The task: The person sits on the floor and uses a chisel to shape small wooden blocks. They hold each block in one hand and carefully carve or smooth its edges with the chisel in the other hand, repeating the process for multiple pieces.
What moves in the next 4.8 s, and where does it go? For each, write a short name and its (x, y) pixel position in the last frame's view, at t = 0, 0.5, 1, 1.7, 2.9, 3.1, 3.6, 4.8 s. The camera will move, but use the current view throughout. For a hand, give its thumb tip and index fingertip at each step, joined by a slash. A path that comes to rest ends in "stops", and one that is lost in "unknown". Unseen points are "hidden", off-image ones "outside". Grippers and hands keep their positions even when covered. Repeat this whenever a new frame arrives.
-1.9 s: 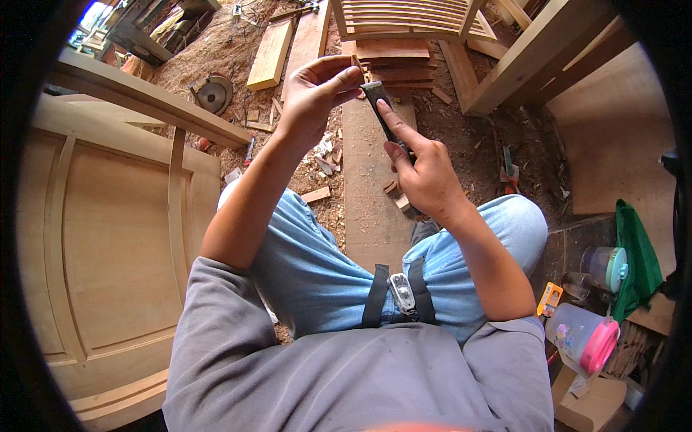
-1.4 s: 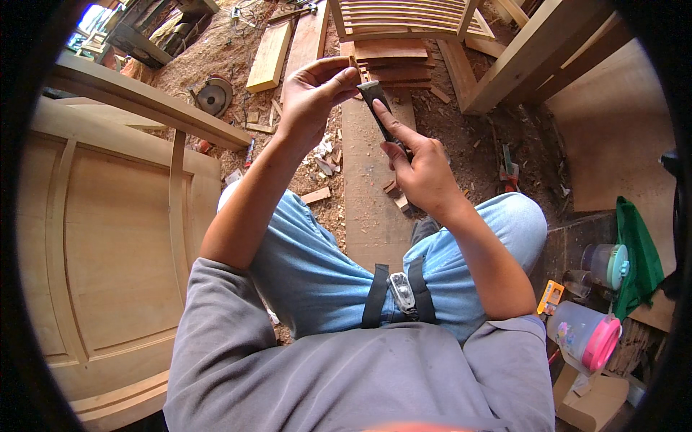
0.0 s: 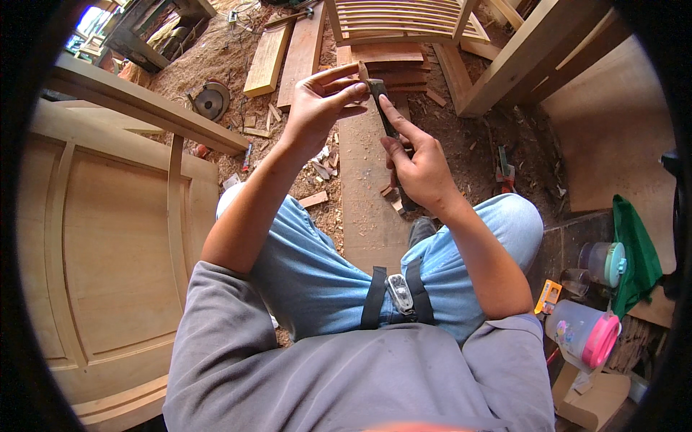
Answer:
small thin wooden block: (362, 72) (362, 73) (385, 115) (363, 72) stops
left hand: (363, 85)/(359, 70) (363, 87)/(362, 71) (381, 110)/(384, 92) (362, 85)/(361, 70) (360, 81)/(360, 71) (363, 85)/(362, 76) (357, 85)/(361, 75) (358, 78)/(360, 76)
right hand: (386, 144)/(381, 100) (381, 147)/(376, 107) (390, 127)/(388, 85) (389, 142)/(380, 101) (389, 146)/(381, 101) (387, 143)/(384, 99) (384, 146)/(380, 100) (385, 150)/(378, 107)

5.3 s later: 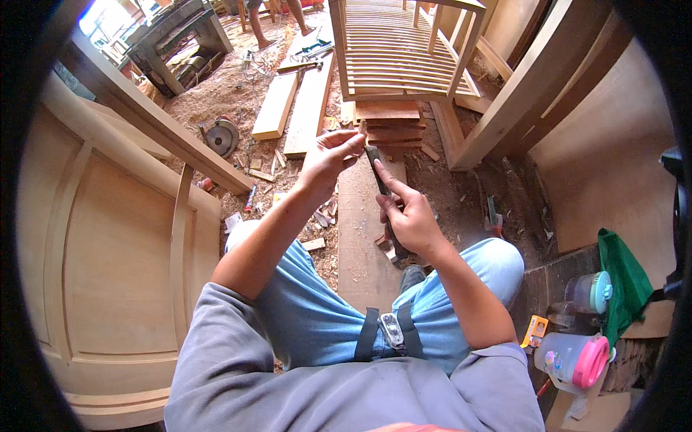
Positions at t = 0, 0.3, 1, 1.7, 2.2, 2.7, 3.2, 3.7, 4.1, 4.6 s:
chisel with dark handle: (386, 197) (386, 196) (390, 190) (390, 192) (393, 189) (386, 193) (392, 191) (394, 188) (388, 194) (403, 178)
small thin wooden block: (362, 130) (362, 129) (362, 127) (363, 132) (363, 132) (362, 134) (363, 135) (364, 136) (363, 137) (386, 158)
left hand: (361, 137)/(363, 134) (361, 136)/(363, 133) (364, 137)/(363, 131) (366, 144)/(366, 137) (365, 146)/(364, 137) (365, 147)/(366, 138) (367, 148)/(364, 139) (368, 149)/(366, 141) (366, 150)/(366, 143) (382, 170)/(383, 164)
right hand: (380, 201)/(376, 163) (379, 200)/(375, 162) (385, 193)/(380, 154) (386, 194)/(380, 155) (383, 196)/(377, 157) (378, 198)/(377, 158) (384, 196)/(379, 158) (384, 191)/(380, 153) (382, 197)/(378, 157) (392, 181)/(393, 146)

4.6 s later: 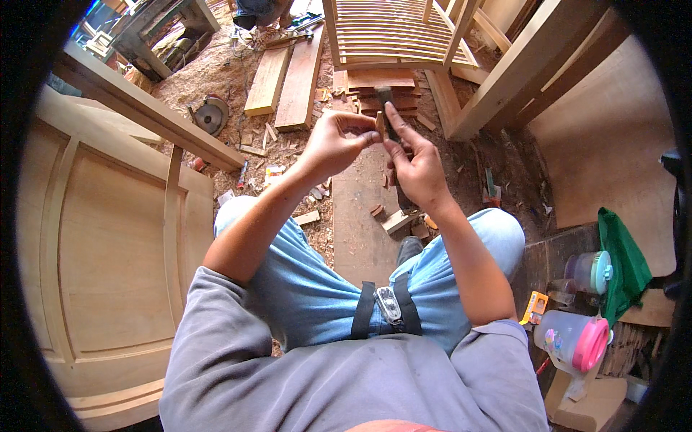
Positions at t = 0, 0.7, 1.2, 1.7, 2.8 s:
chisel with dark handle: (397, 145) (391, 154) (388, 159) (437, 146) (454, 147)
small thin wooden block: (379, 125) (363, 119) (359, 110) (379, 138) hidden
left hand: (375, 138)/(376, 131) (366, 132)/(366, 124) (361, 116)/(363, 111) (376, 148)/(374, 142) (380, 184)/(375, 184)
right hand: (385, 148)/(386, 112) (385, 151)/(384, 115) (384, 160)/(377, 124) (437, 118)/(448, 90) (454, 115)/(462, 88)

